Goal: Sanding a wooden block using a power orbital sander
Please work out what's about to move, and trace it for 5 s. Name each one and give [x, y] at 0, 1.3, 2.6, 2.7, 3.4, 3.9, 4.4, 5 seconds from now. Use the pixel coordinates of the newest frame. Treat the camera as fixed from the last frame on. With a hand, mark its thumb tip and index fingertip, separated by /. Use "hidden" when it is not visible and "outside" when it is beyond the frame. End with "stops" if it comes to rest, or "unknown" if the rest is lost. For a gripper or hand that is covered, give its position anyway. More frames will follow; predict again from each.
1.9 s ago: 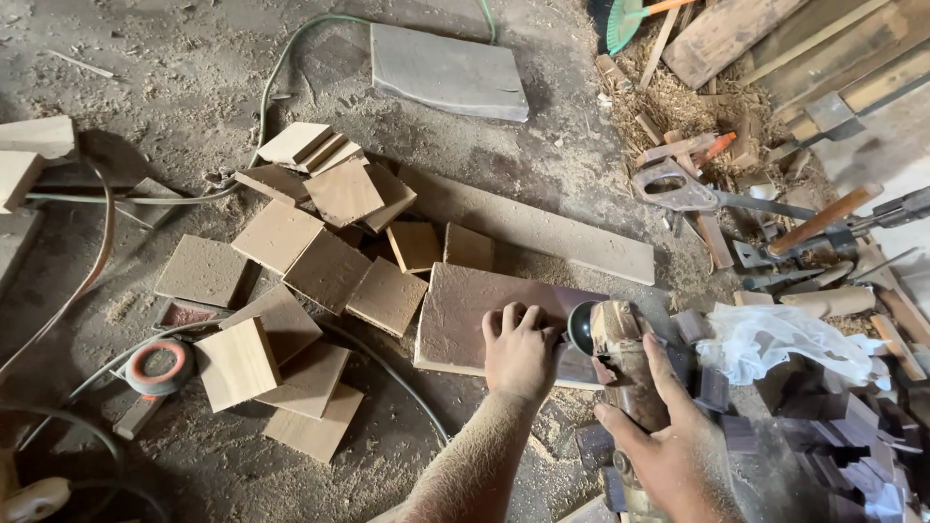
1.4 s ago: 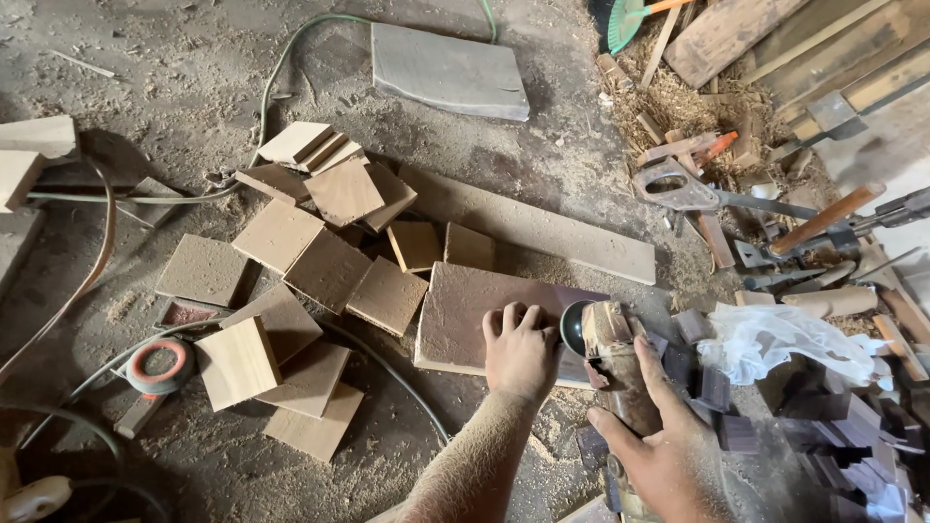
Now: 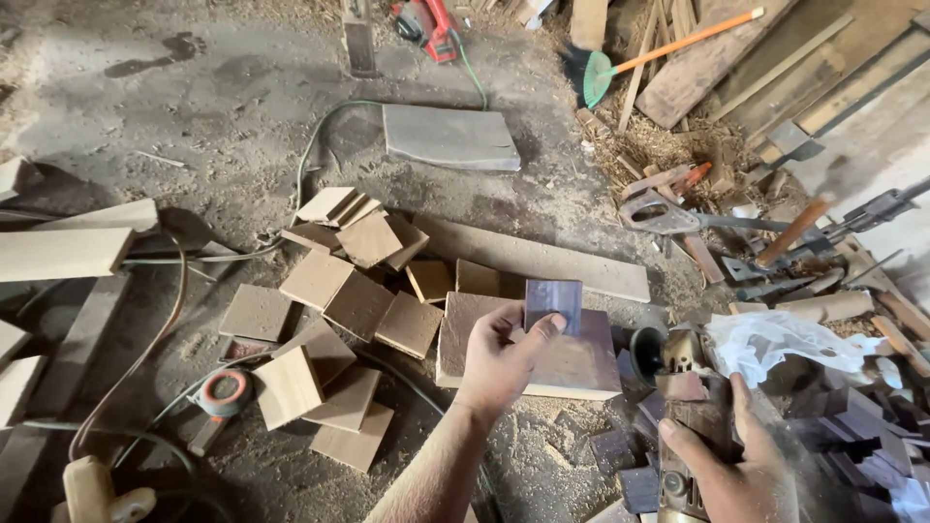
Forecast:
handheld power disc sander: [692, 415] [586, 377] [680, 411] [693, 416] [888, 408] [864, 397] [828, 414] outside
small dark square wooden block: [552, 307] [535, 361] [544, 328] [550, 327] [751, 282] outside outside [718, 468]
left hand: [558, 327]/[555, 316] [548, 361]/[536, 357] [548, 343]/[548, 333] [557, 347]/[555, 338] [732, 312]/[742, 310] outside outside [711, 448]/[731, 442]
right hand: [672, 438]/[734, 388] [565, 418]/[601, 342] [672, 411]/[689, 385] [694, 413]/[699, 389] outside/[856, 351] [929, 386]/[836, 348] [894, 399]/[819, 363] outside

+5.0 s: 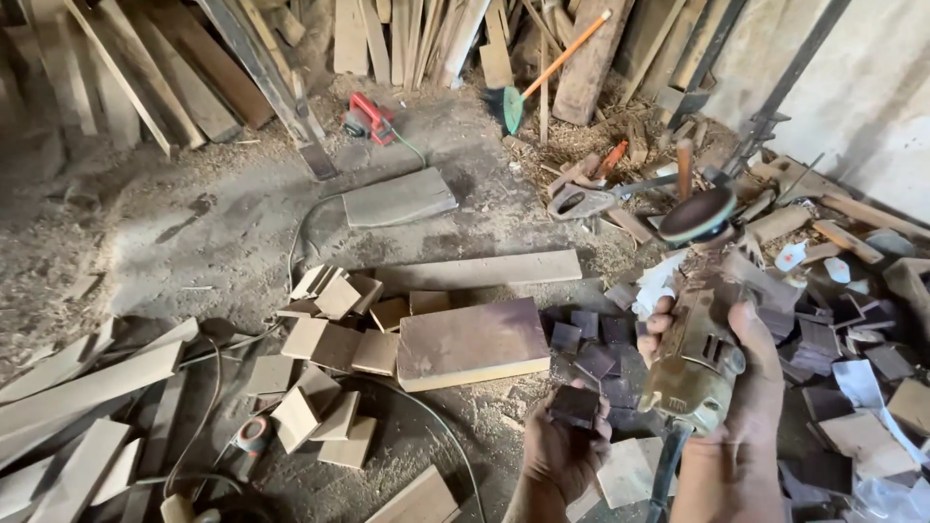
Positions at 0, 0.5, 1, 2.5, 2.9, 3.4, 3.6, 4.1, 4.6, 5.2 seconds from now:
handheld power disc sander: [699, 327] [666, 329] [700, 357] [686, 353] [614, 350] [527, 324] [525, 327] [514, 340] [511, 338] [506, 335]
small dark square wooden block: hidden hidden hidden [544, 285] [517, 330] [501, 334] [502, 331] [493, 338] stops
left hand: [567, 393]/[581, 384] [571, 393]/[593, 391] [684, 478]/[678, 473] [551, 295]/[530, 293] [517, 325]/[513, 343] [502, 333]/[503, 331] [503, 332]/[496, 333] [497, 333]/[493, 335] stops
right hand: [741, 307]/[689, 278] [702, 306]/[646, 286] [729, 335]/[690, 302] [704, 344]/[660, 340] [607, 353]/[609, 330] [509, 355]/[543, 283] [515, 362]/[534, 292] [511, 374]/[517, 306] [508, 371]/[516, 302] [499, 365]/[512, 296]

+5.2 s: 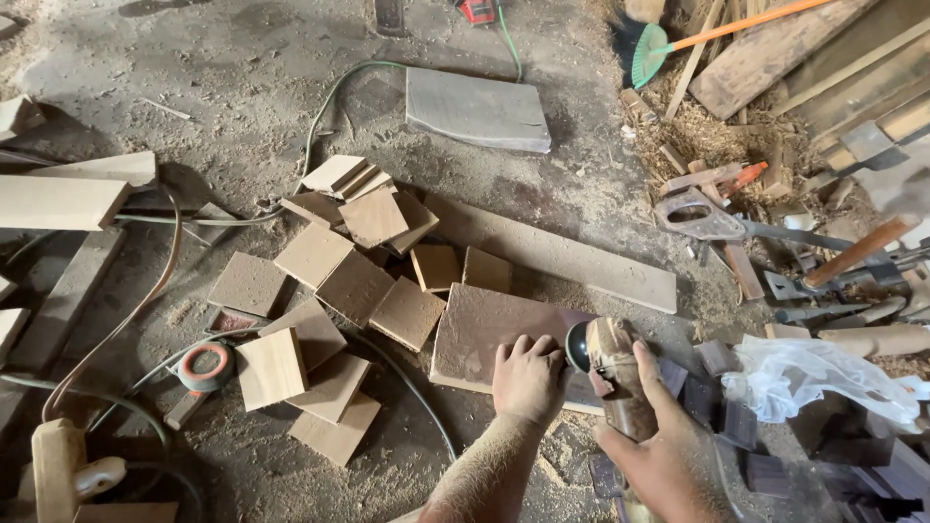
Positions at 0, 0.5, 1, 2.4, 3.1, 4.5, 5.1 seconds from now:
handheld power disc sander: [622, 394] [663, 387] [665, 401] [674, 389] [662, 390] [632, 396] [632, 395]
small dark square wooden block: [564, 363] [579, 358] [580, 358] [587, 354] [580, 357] stops
right hand: [601, 432]/[646, 341] [635, 409]/[695, 326] [638, 438]/[693, 356] [646, 419]/[704, 338] [632, 429]/[695, 348] [611, 438]/[659, 348] [607, 433]/[657, 343]

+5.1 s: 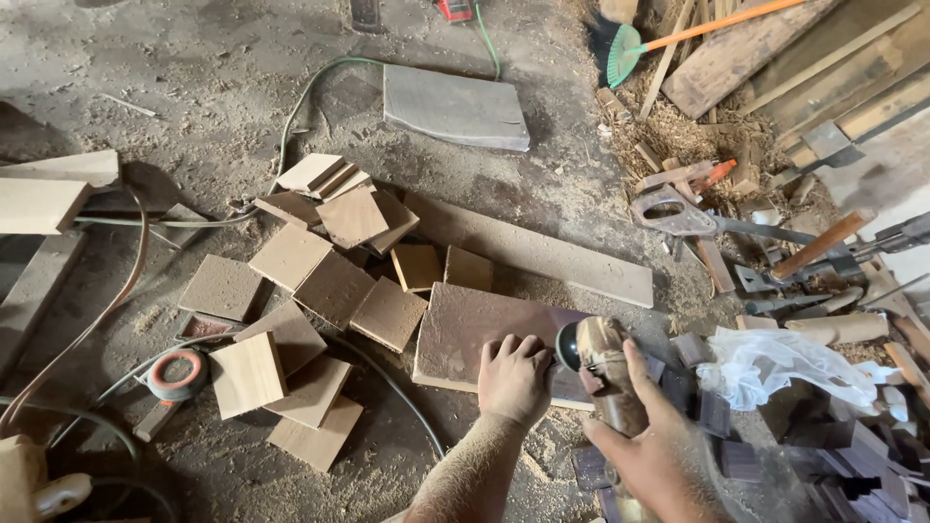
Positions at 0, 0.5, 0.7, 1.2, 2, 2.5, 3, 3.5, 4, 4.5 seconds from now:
handheld power disc sander: [613, 391] [667, 390] [661, 398] [636, 389] [621, 392] [673, 400] [644, 401] [621, 392] [614, 394] [666, 399]
right hand: [590, 430]/[637, 339] [637, 415]/[698, 340] [628, 428]/[693, 345] [611, 427]/[660, 344] [598, 424]/[649, 340] [642, 430]/[712, 352] [616, 440]/[677, 358] [599, 430]/[647, 349] [592, 432]/[641, 346] [635, 426]/[697, 354]

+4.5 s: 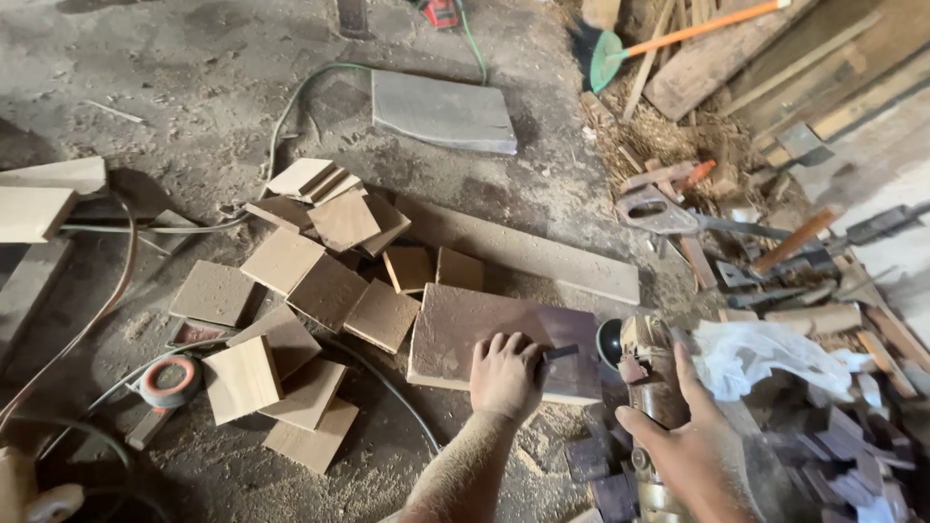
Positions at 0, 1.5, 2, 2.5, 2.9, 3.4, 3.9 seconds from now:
handheld power disc sander: [654, 392] [599, 386] [652, 393] [661, 427] [658, 433] [624, 396] [608, 394]
left hand: [552, 359]/[540, 356] [548, 359]/[536, 358] [544, 353]/[534, 350] [540, 342]/[535, 325] [553, 352]/[539, 352] [554, 368]/[532, 354] [554, 421]/[552, 377]
right hand: [624, 420]/[681, 347] [579, 425]/[623, 342] [622, 421]/[680, 351] [637, 464]/[694, 402] [633, 465]/[690, 407] [596, 422]/[659, 355] [583, 418]/[635, 352]

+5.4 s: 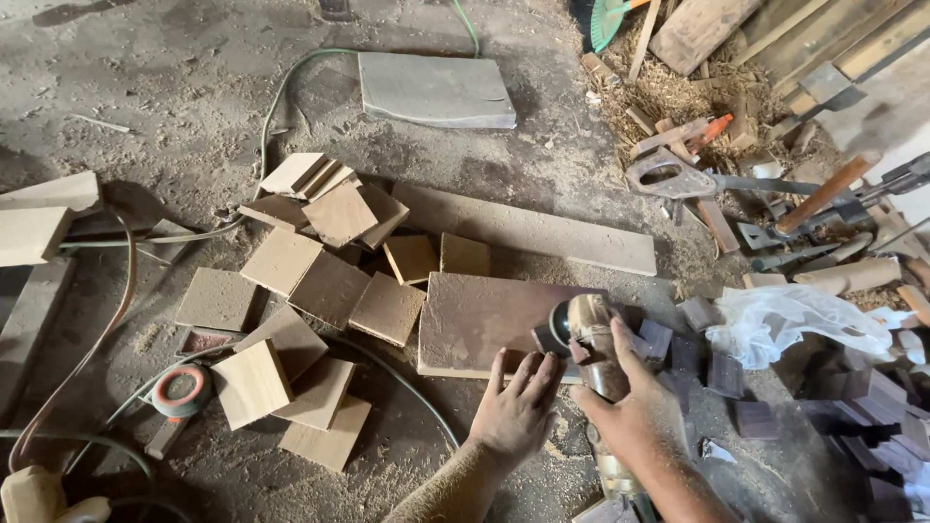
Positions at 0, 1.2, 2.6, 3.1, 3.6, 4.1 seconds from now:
handheld power disc sander: [599, 370] [597, 369] [671, 411] [646, 392] [617, 373] [605, 366]
left hand: [559, 413]/[561, 359] [554, 416]/[560, 359] [553, 354]/[577, 324] [571, 392]/[548, 333] [575, 408]/[559, 346] [568, 414]/[560, 352]
right hand: [579, 392]/[623, 321] [580, 394]/[614, 319] [642, 442]/[707, 372] [619, 415]/[682, 346] [592, 392]/[647, 325] [582, 386]/[632, 317]

